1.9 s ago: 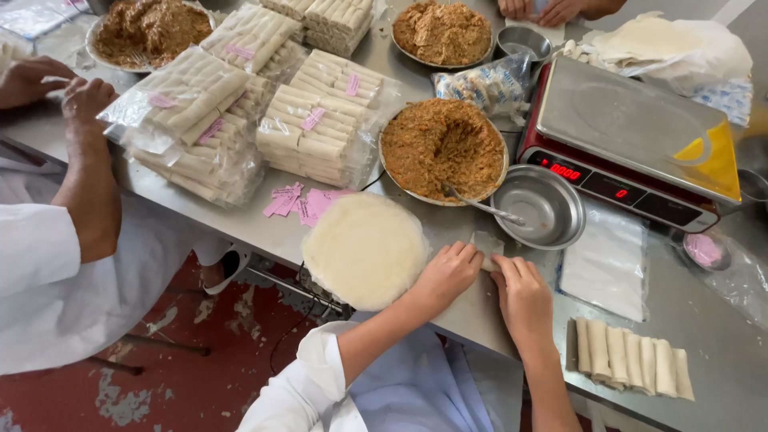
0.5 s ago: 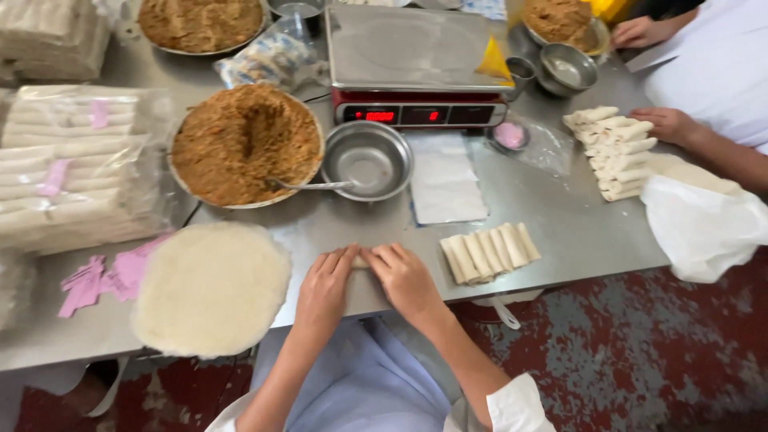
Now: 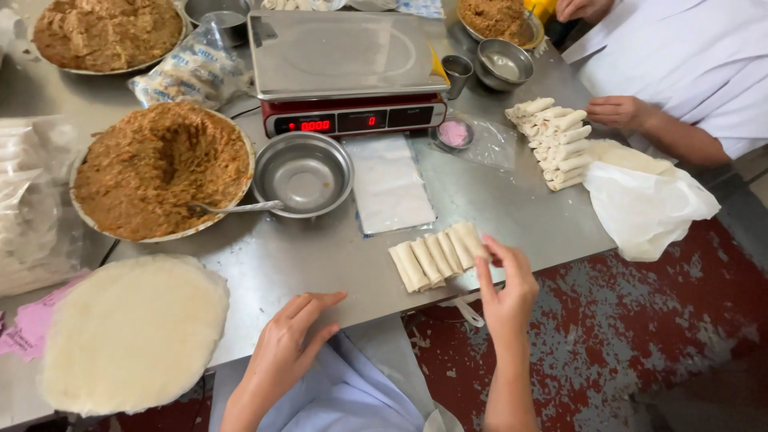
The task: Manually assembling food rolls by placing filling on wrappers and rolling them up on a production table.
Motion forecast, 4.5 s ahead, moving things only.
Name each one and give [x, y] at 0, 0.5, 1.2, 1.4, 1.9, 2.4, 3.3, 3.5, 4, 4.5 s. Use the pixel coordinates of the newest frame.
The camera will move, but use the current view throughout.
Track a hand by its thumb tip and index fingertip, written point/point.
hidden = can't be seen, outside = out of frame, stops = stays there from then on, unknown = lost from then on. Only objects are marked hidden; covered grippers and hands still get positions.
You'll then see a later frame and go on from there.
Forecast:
spring roll wrapper / spring roll: hidden [154, 322] [161, 338] [267, 348] [282, 262] [281, 290] [266, 297] [269, 298] stops
metal fork: [234, 209] [234, 209] [234, 209] [234, 209] [234, 209] [234, 209] [234, 209] [234, 209] [234, 209] [199, 133]
left hand: [334, 324]/[344, 296] [137, 311]/[118, 290] [140, 326]/[133, 321] [239, 344]/[248, 301] [249, 299]/[256, 294] [273, 331]/[265, 311] [249, 292]/[243, 272] [247, 292]/[243, 272] [249, 293]/[233, 267] [191, 292]/[169, 274]
right hand: [480, 257]/[485, 240] [480, 258]/[474, 244] [423, 284]/[423, 269] [314, 319]/[304, 274] [329, 281]/[319, 268] [335, 296]/[319, 306] [250, 286]/[247, 248] [276, 270]/[280, 230] [266, 225]/[256, 198] [227, 118]/[237, 136]

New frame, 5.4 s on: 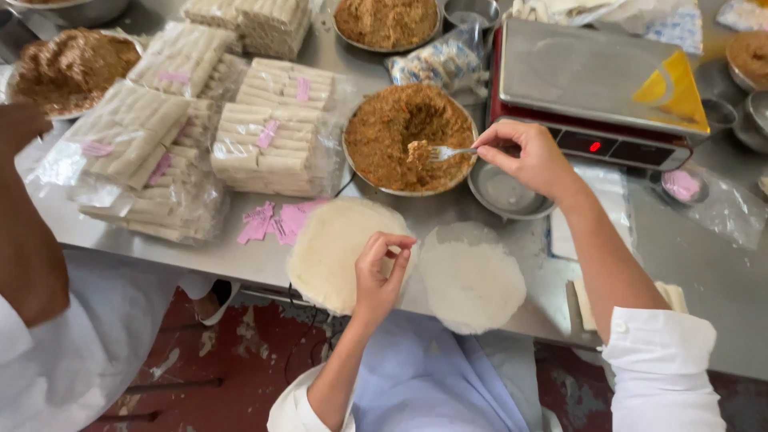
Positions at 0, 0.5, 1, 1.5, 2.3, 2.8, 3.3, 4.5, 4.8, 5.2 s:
metal fork: [460, 151] [498, 298] [499, 300] [486, 199] [457, 176] [504, 289] [512, 295] [455, 188] stops
dollop of orange filling: [418, 151] [464, 293] [464, 292] [468, 292] [468, 292] [467, 291] [466, 290] hidden hidden hidden
left hand: [408, 248]/[414, 242] [466, 342]/[459, 312] [458, 330]/[455, 325] [457, 321]/[455, 324] [449, 325]/[454, 322] [448, 322]/[453, 324] [441, 316]/[455, 321] [464, 276]/[467, 270] [461, 307]/[456, 293] [466, 293]/[460, 281]
right hand: [477, 153]/[475, 149] [525, 309]/[514, 303] [537, 312]/[515, 301] [533, 200]/[531, 213] [479, 177]/[482, 177] [533, 297]/[528, 297] [540, 301]/[535, 295] [477, 288]/[477, 274] [475, 302]/[474, 291] [473, 295]/[477, 281]

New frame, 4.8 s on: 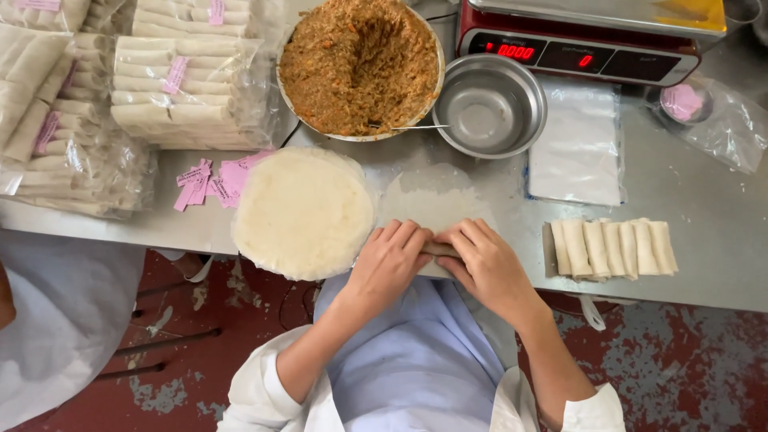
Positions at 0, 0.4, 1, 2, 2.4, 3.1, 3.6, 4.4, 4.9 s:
spring roll wrapper / spring roll: [437, 235] [437, 229] [435, 230] [444, 225] [438, 227] [438, 214] [439, 196] stops
left hand: [428, 258]/[421, 244] [430, 245]/[425, 231] [413, 250]/[410, 227] [426, 238]/[431, 232] [425, 238]/[435, 225] [422, 224]/[422, 218] [425, 209]/[425, 198] [423, 191]/[431, 186] [430, 205]/[435, 190]
right hand: [438, 256]/[437, 244] [436, 248]/[440, 232] [447, 256]/[457, 223] [463, 223]/[458, 210] [445, 242]/[441, 226] [447, 225]/[449, 213] [449, 210]/[448, 198] [452, 197]/[450, 191] [448, 204]/[449, 195]

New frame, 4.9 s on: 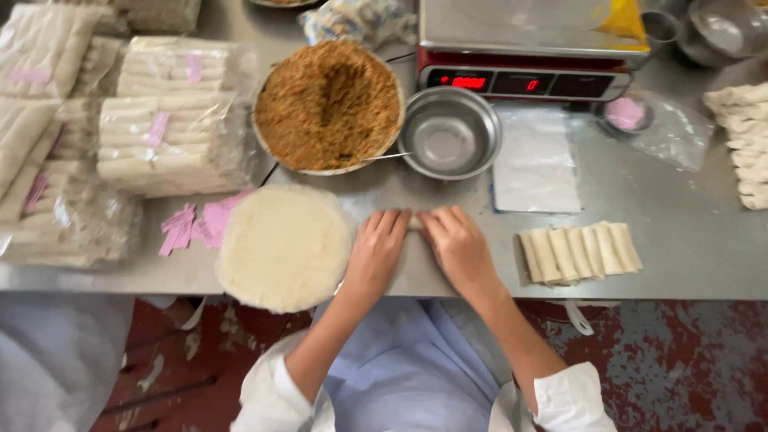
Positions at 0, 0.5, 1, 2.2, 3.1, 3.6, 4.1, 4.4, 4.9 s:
spring roll wrapper / spring roll: [415, 222] [459, 336] [639, 246] [632, 250] stops
thin bunch of round wrappers: hidden hidden [297, 252] [290, 249] [418, 271] [427, 279] [393, 277] [402, 281] [405, 281]
left hand: [404, 229]/[408, 215] [446, 344]/[456, 320] [417, 335]/[425, 310] [297, 220]/[282, 199] [360, 279]/[362, 251] [423, 299]/[420, 274] [442, 314]/[419, 281] [419, 296]/[421, 288] [421, 301]/[421, 287]
right hand: [421, 227]/[421, 218] [478, 345]/[473, 329] [643, 259]/[646, 250] [438, 274]/[431, 262] [451, 259]/[452, 229] [473, 276]/[456, 253] [432, 297]/[434, 287] [434, 290]/[437, 284] [436, 298]/[442, 282]

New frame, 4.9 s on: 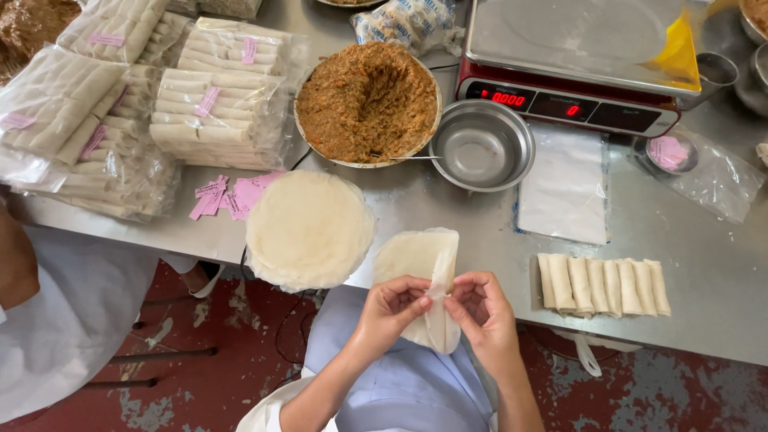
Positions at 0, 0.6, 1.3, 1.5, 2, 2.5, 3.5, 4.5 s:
thin bunch of round wrappers: [419, 278] [465, 247] [452, 252] [447, 253] [434, 262] [428, 251] [450, 281] [438, 273]
left hand: [431, 302]/[434, 288] [449, 295]/[447, 259] [430, 290]/[412, 238] [435, 297]/[405, 231] [390, 271]/[409, 255] [419, 289]/[392, 237] [453, 282]/[453, 279] [372, 249]/[385, 259]
right hand: [447, 301]/[455, 286] [446, 296]/[432, 282] [439, 262]/[431, 263] [443, 262]/[444, 253] [446, 255]/[459, 256] [403, 305]/[452, 242] [446, 291]/[480, 275] [535, 256]/[526, 257]

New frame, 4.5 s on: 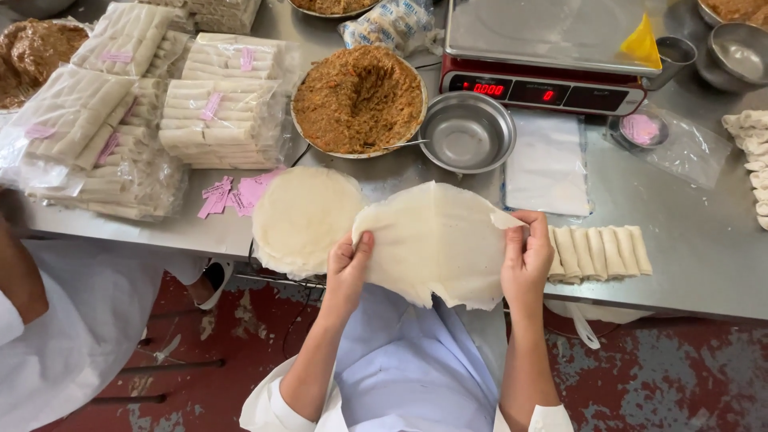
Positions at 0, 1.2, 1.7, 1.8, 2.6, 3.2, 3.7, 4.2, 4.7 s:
thin bunch of round wrappers: [432, 244] [433, 268] [404, 254] [389, 242] [310, 223] [303, 215] [298, 216] [300, 225] [293, 231]
single round wrapper: hidden hidden [467, 264] [474, 244] [445, 246] stops
left hand: [369, 227]/[382, 237] [412, 243]/[413, 255] [374, 227]/[384, 232] [353, 220]/[365, 227] [255, 228]/[271, 210] [279, 257]/[255, 227] [279, 258]/[265, 235] [278, 253]/[262, 238] [278, 258]/[280, 278]
right hand: [519, 222]/[512, 223] [445, 235]/[448, 241] [492, 214]/[485, 221] [515, 211]/[510, 218] [486, 205]/[478, 196] [285, 276]/[292, 251] [297, 245]/[298, 238] [315, 238]/[310, 236] [310, 221]/[296, 221]

